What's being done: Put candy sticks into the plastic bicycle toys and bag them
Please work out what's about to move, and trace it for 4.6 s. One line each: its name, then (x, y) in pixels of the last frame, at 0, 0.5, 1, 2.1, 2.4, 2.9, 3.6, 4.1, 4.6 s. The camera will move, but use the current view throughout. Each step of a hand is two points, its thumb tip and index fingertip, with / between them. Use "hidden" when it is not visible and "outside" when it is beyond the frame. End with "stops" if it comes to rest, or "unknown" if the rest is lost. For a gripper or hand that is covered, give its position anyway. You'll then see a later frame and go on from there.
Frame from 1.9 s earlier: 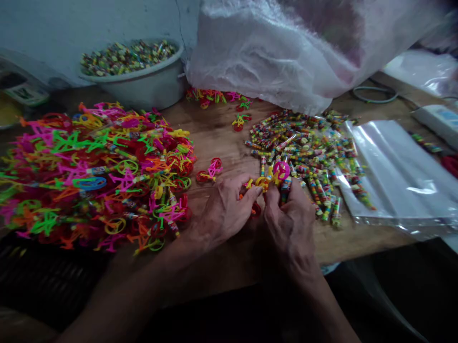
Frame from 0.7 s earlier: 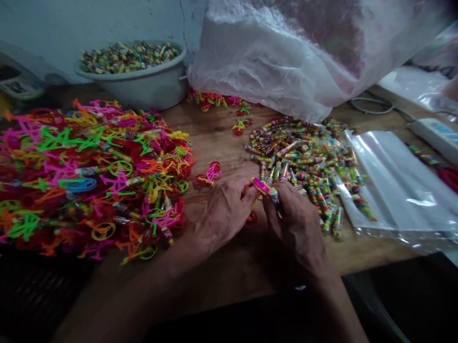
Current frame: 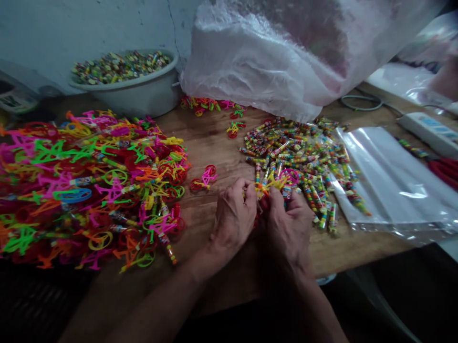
yellow toy bicycle with red wheels: (259, 192) (235, 190) (209, 193) (225, 223) (230, 223) (237, 235) hidden hidden hidden
yellow toy bicycle with pink and red wheels: (281, 182) (277, 185) hidden (235, 178) stops
multicolored candy stick: (287, 193) (285, 196) hidden (240, 226) (240, 229) hidden hidden hidden hidden
multicolored candy stick: hidden hidden hidden (253, 206) (253, 206) (253, 206) (266, 214) (269, 200) (272, 210)
left hand: (251, 186)/(254, 190) (239, 177)/(244, 178) (211, 205)/(211, 203) (224, 228)/(232, 231) (230, 227)/(237, 232) (241, 235)/(243, 243) (100, 198)/(85, 176) (228, 196)/(227, 197) (235, 201)/(232, 205)

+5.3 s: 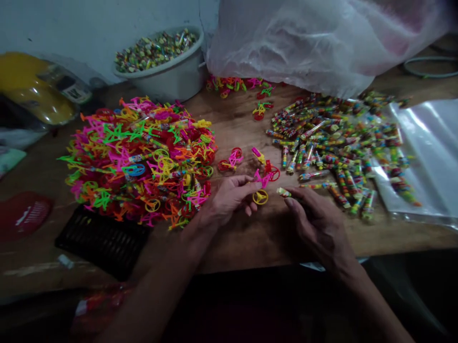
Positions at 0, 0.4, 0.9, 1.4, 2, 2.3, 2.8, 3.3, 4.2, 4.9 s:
pink toy bicycle with red and yellow wheels: (264, 183) (269, 198) (269, 210) (289, 213) (285, 224) (291, 228) (285, 223) hidden hidden hidden
pink toy bicycle with red wheels: (231, 160) (231, 160) (231, 160) (231, 160) (231, 160) (231, 160) (231, 160) (231, 160) (228, 153) (256, 195)
multicolored candy stick: (285, 193) (283, 206) (279, 216) (301, 217) (295, 230) (302, 233) (293, 228) hidden hidden hidden
left hand: (267, 186)/(263, 189) (272, 202)/(273, 205) (272, 217)/(275, 220) (290, 220)/(300, 228) (289, 230)/(290, 236) (293, 235)/(295, 243) (292, 228)/(291, 231) (176, 172)/(167, 175) (227, 160)/(230, 163) (262, 198)/(262, 201)
right hand: (288, 203)/(280, 192) (285, 212)/(276, 202) (287, 222)/(276, 214) (305, 225)/(293, 212) (305, 237)/(291, 229) (305, 241)/(294, 228) (304, 236)/(289, 227) (313, 193)/(303, 182) (299, 193)/(285, 180) (305, 186)/(309, 188)

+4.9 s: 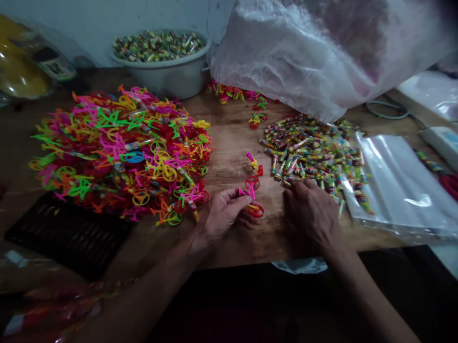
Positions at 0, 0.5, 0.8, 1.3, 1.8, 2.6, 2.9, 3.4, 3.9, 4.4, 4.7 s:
pink toy bicycle with red wheels: (250, 195) (259, 202) (259, 205) (267, 213) (258, 216) (247, 211) hidden hidden hidden hidden hidden
yellow toy bicycle with pink and red wheels: (254, 164) (254, 164) (254, 164) (254, 164) (254, 164) (254, 164) (254, 164) (255, 170) (262, 175) (263, 184) (280, 204)
multicolored candy stick: hidden (266, 209) (274, 212) (276, 218) (264, 219) (255, 215) hidden hidden hidden hidden hidden
multicolored candy stick: hidden hidden hidden hidden (312, 219) (312, 219) (319, 215) (304, 212) (296, 201) (301, 195) (291, 186)
left hand: (257, 198)/(255, 201) (259, 204)/(264, 208) (261, 209)/(268, 215) (269, 216)/(274, 221) (261, 218)/(265, 224) (251, 206)/(251, 214) (179, 151)/(178, 136) (252, 163)/(260, 163) (270, 175)/(270, 180) (270, 193)/(269, 197) (279, 208)/(279, 211)
right hand: (292, 192)/(295, 194) (276, 213)/(269, 207) (284, 219)/(276, 210) (287, 226)/(280, 216) (278, 228)/(267, 219) (270, 231)/(262, 210) (314, 217)/(317, 202) (304, 222)/(303, 211) (293, 208)/(295, 195) (312, 198)/(303, 195) (301, 197)/(297, 185)

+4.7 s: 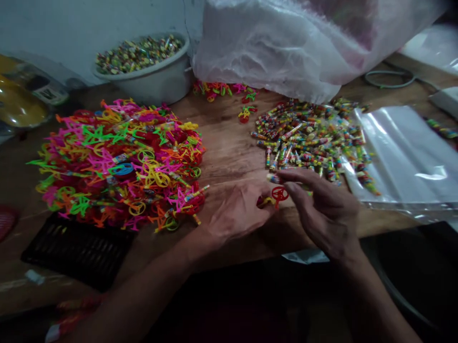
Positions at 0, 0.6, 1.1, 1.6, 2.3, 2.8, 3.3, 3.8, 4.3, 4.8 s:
yellow toy bicycle with pink and red wheels: (273, 198) (263, 196) (264, 204) (267, 211) hidden hidden hidden hidden hidden hidden
green and yellow toy bicycle with red wheels: (246, 113) (246, 113) (246, 113) (246, 113) (246, 113) (247, 123) (248, 134) (259, 182) (269, 190) (269, 202)
multicolored candy stick: (276, 179) (286, 191) (281, 204) (276, 214) hidden hidden hidden hidden hidden hidden
multicolored candy stick: hidden hidden hidden hidden hidden hidden (289, 180) (274, 180) (281, 192) (280, 202)
left hand: (271, 204)/(273, 206) (267, 198)/(270, 194) (264, 204)/(272, 208) (268, 209)/(268, 217) (133, 146)/(125, 130) unknown
right hand: (289, 190)/(282, 178) (290, 195)/(284, 188) (283, 209)/(277, 201) (286, 217)/(270, 212) (291, 174)/(283, 174) unknown

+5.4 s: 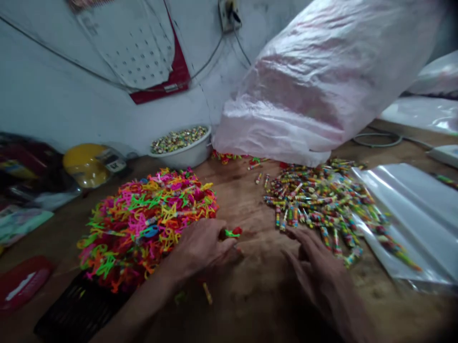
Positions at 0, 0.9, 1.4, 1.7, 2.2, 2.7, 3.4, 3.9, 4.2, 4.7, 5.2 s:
green toy bicycle with red and lime wheels: hidden hidden (261, 164) (260, 172) (257, 184) (253, 197) (257, 248) (247, 256) (269, 275) (255, 264) (241, 253)
multicolored candy stick: hidden hidden hidden hidden hidden (309, 239) (255, 223) (275, 245) (254, 250) (264, 245) (254, 236)
left hand: (238, 240)/(228, 242) (257, 170)/(252, 169) (256, 163)/(252, 166) unknown
right hand: (291, 252)/(286, 231) (311, 240)/(295, 226) (306, 238)/(293, 227) (305, 238)/(292, 227) (301, 234)/(292, 227) (294, 228)/(289, 221) (258, 229)/(255, 227) (288, 251)/(279, 239) (265, 262)/(260, 249) (269, 254)/(265, 241) (257, 252)/(255, 238)

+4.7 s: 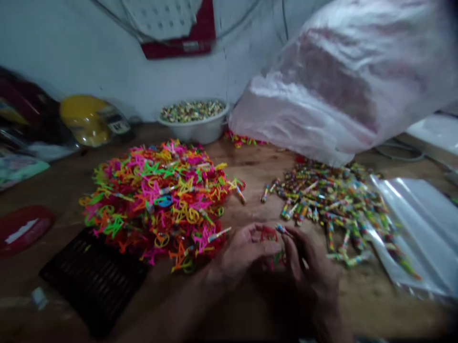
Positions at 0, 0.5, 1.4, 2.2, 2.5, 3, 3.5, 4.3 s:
green toy bicycle with red and lime wheels: (272, 245) (259, 232) (273, 253) (289, 261) (287, 265) (291, 276) (298, 286) (277, 300)
multicolored candy stick: (282, 230) (274, 220) (290, 259) (307, 265) (304, 273) (308, 284) (305, 295) (298, 328)
left hand: (282, 244)/(278, 230) (277, 244)/(274, 233) (275, 258)/(281, 264) (285, 272)/(295, 277) (285, 278)/(296, 281) (295, 288)/(302, 293) (299, 301)/(308, 304) (282, 316)/(280, 323)
right hand: (287, 239)/(284, 226) (277, 235)/(276, 222) (290, 266)/(284, 258) (307, 274)/(302, 262) (302, 281)/(297, 270) (314, 298)/(301, 280) (315, 307)/(300, 292) (301, 338)/(288, 311)

